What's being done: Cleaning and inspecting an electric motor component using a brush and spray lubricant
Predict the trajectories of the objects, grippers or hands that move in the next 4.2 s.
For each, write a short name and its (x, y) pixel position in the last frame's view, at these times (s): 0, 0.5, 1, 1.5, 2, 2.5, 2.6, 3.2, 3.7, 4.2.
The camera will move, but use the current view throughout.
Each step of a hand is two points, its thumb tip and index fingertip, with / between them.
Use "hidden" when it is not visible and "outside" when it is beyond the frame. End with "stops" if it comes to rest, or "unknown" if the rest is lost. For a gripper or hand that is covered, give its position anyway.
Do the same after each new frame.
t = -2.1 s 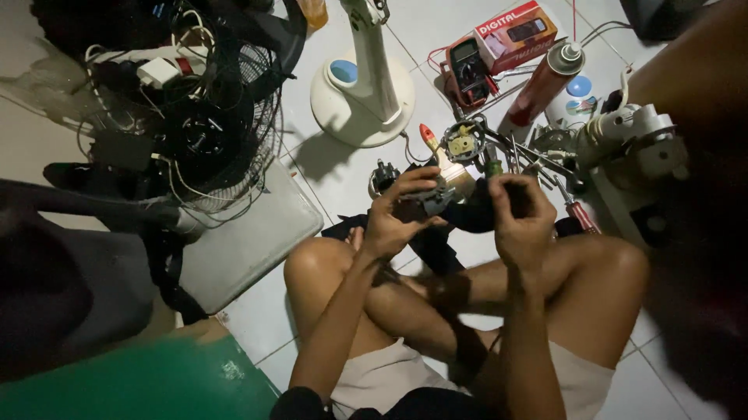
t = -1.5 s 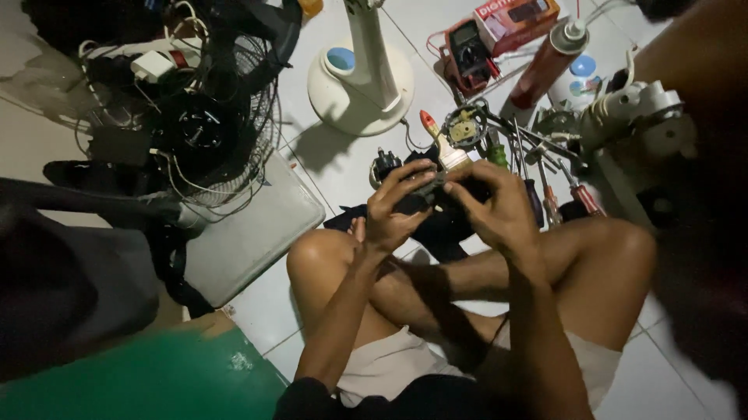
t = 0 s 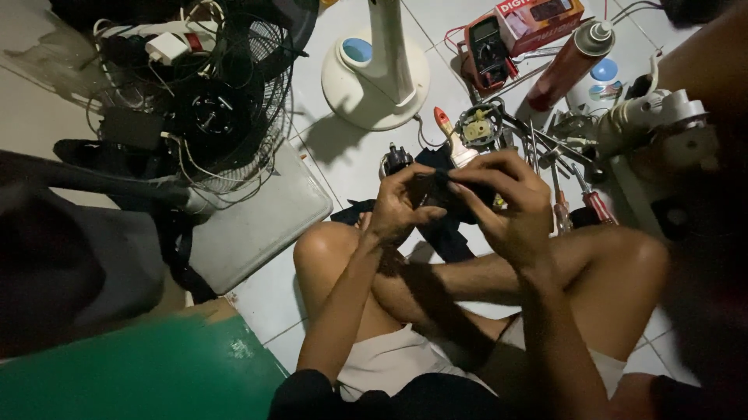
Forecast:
gray plastic motor gearbox housing: (436, 190) (449, 205) (430, 191) (432, 189) (441, 189) (435, 182) (434, 181) (421, 178) (425, 183) (427, 187)
black wiping cloth: (465, 201) (487, 204) (496, 222) (503, 227) (479, 214) (452, 224) (450, 224) (465, 223) (464, 223) (459, 229)
left hand: (444, 218)/(433, 178) (449, 212)/(446, 184) (408, 175)/(448, 176) (401, 168)/(452, 163) (420, 191)/(444, 159) (428, 199)/(422, 157) (431, 198)/(423, 156) (387, 176)/(417, 146) (399, 174)/(435, 150) (403, 183)/(433, 151)
right hand: (454, 184)/(455, 176) (460, 183)/(465, 176) (515, 197)/(518, 197) (483, 212)/(495, 197) (467, 198)/(467, 184) (466, 207)/(446, 183) (458, 198)/(443, 180) (474, 216)/(478, 191) (466, 206)/(459, 198) (444, 200)/(445, 196)

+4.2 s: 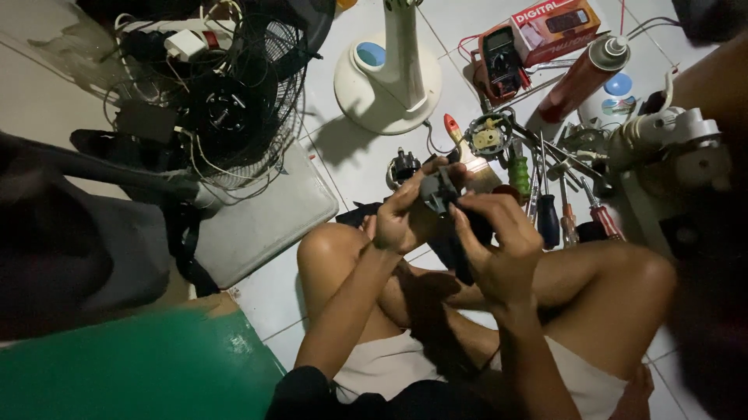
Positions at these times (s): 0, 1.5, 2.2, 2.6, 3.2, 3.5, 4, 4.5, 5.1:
gray plastic motor gearbox housing: (438, 191) (429, 180) (432, 176) (440, 178) (438, 186) (448, 188) (443, 189) (440, 193) (447, 191)
black wiping cloth: (470, 236) (479, 231) (452, 213) (458, 223) (457, 223) (479, 210) (483, 229) (470, 237) (465, 264)
left hand: (415, 186)/(447, 156) (398, 164)/(442, 153) (407, 180)/(436, 176) (420, 175)/(438, 154) (446, 194)/(442, 160) (452, 199)/(444, 167) (419, 171)/(451, 164) (412, 174)/(455, 154) (419, 174)/(460, 156)
right hand: (456, 205)/(457, 201) (497, 201)/(494, 189) (431, 194)/(438, 176) (449, 200)/(455, 192) (450, 190)/(444, 184) (501, 164)/(489, 167) (500, 199)/(492, 199) (481, 237)/(488, 210) (478, 269)/(504, 262)

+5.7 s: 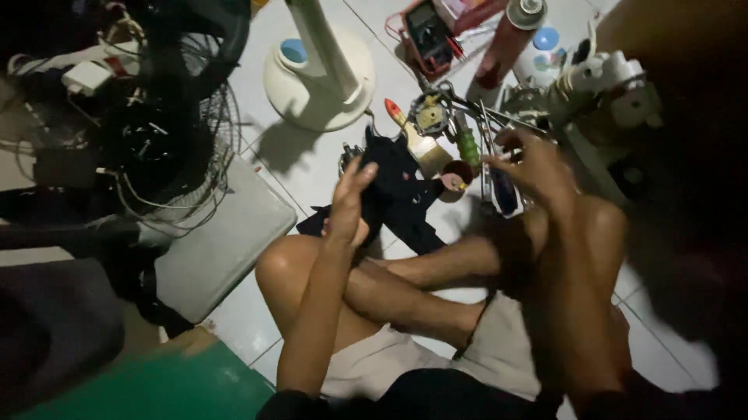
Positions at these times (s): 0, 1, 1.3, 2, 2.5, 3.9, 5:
screwdriver with red and white flag-pattern handle: hidden (531, 167) (438, 212) (427, 212) (434, 210) (428, 230) (430, 225)
left hand: (370, 177)/(364, 159) (379, 191)/(361, 159) (386, 192)/(361, 157) (389, 197)/(377, 160) (391, 188)/(385, 152) (371, 196)/(374, 151) (364, 195)/(353, 165)
right hand: (488, 165)/(506, 152) (537, 186)/(540, 174) (441, 221)/(437, 216) (425, 214)/(414, 211) (426, 213)/(413, 164) (423, 232)/(401, 218) (419, 214)/(395, 209)

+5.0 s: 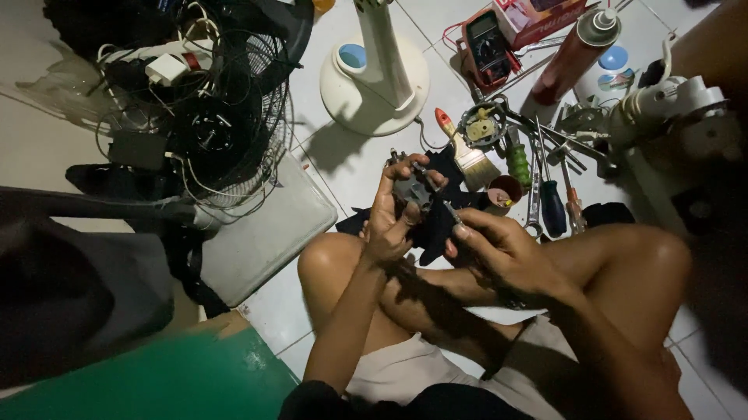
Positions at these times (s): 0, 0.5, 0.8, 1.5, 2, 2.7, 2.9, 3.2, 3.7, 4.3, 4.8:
gray plastic motor gearbox housing: (413, 190) (423, 194) (417, 188) (425, 188) (435, 196) (438, 198) (434, 192) (448, 199) (459, 197) (468, 196) (470, 197)
screwdriver with red and white flag-pattern handle: (477, 241) (481, 240) (490, 246) (480, 242) (488, 235) (493, 241) (492, 246) (494, 253) (507, 262) (514, 265) (517, 267)
left hand: (413, 205)/(404, 175) (431, 203)/(417, 178) (413, 198)/(411, 148) (411, 196)/(431, 151) (445, 210)/(445, 161) (443, 203)/(453, 168) (432, 191)/(448, 165) (453, 206)/(463, 179) (474, 203)/(477, 182) (482, 209)/(485, 178) (477, 203)/(487, 181)
right hand: (465, 229)/(441, 222) (479, 218)/(456, 219) (487, 216)/(468, 210) (475, 237)/(459, 238) (485, 236)/(474, 229) (479, 241)/(465, 228) (480, 243)/(461, 237) (481, 242)/(463, 241) (490, 235)/(473, 233) (490, 242)/(478, 245) (490, 238)/(482, 238)

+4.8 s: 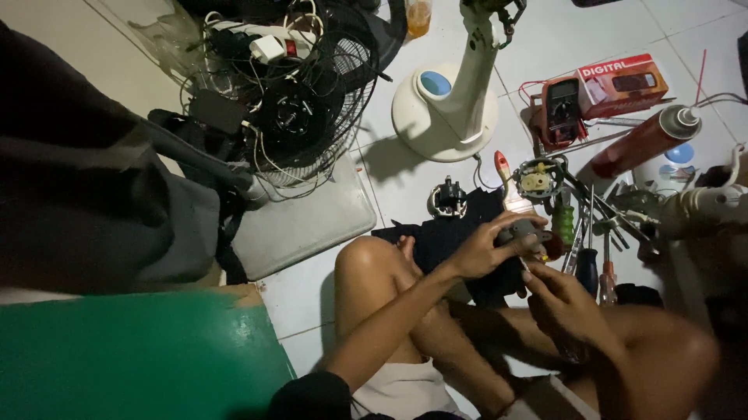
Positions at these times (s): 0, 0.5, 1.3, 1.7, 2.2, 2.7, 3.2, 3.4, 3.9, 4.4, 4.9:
gray plastic motor gearbox housing: (522, 236) (526, 240) (532, 226) (531, 222) (532, 224) (534, 224) (534, 228) (516, 226) (510, 212) (514, 219) (505, 220)
screwdriver with red and white flag-pattern handle: (548, 315) (548, 318) (555, 299) (558, 298) (560, 304) (559, 304) (553, 308) (551, 296) (553, 329) (534, 313) (515, 305)
left hand: (530, 243)/(543, 224) (537, 250)/(549, 229) (542, 238)/(552, 213) (543, 231)/(553, 208) (541, 230)/(554, 211) (537, 229)/(553, 210) (538, 233)/(554, 209) (510, 206)/(518, 207) (491, 196)/(529, 194) (503, 223)/(522, 196) (484, 208)/(509, 197)
right hand: (528, 280)/(518, 279) (526, 285)/(515, 289) (535, 274)/(528, 284) (538, 271)/(531, 264) (539, 274)/(527, 270) (540, 273)/(529, 281) (538, 273)/(528, 277) (534, 278)/(525, 286) (548, 282)/(523, 275) (532, 276)/(512, 277) (521, 266)/(503, 272)

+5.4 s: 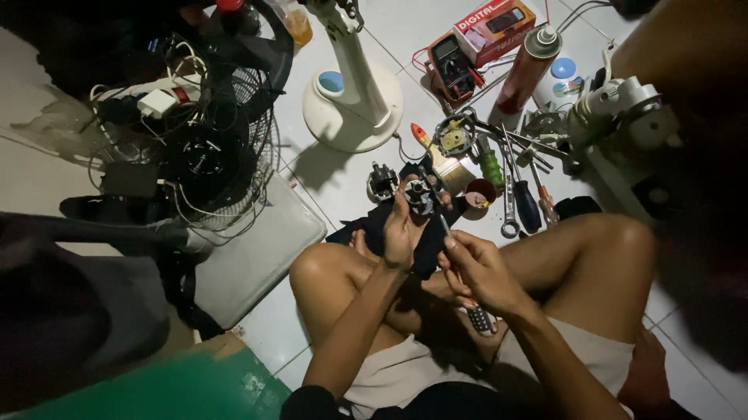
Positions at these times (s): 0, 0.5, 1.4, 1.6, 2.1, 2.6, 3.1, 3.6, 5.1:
gray plastic motor gearbox housing: (418, 196) (430, 198) (428, 201) (426, 202) (432, 203) (427, 204) (422, 205) (407, 198) (414, 202)
screwdriver with red and white flag-pattern handle: (464, 280) (475, 269) (476, 274) (482, 272) (478, 270) (481, 260) (493, 247) (498, 248) hidden
left hand: (396, 195)/(414, 178) (405, 196)/(423, 182) (405, 194)/(427, 178) (404, 197)/(430, 177) (420, 211)/(444, 182) (410, 207)/(434, 178) (404, 210)/(423, 178) (434, 205)/(411, 176) (396, 202)/(411, 178)
right hand: (453, 244)/(439, 252) (455, 231)/(446, 247) (456, 234)/(456, 263) (463, 230)/(462, 256) (463, 229)/(455, 250) (462, 233)/(464, 251) (477, 230)/(469, 235) (487, 238)/(485, 200) (476, 255)/(447, 225)

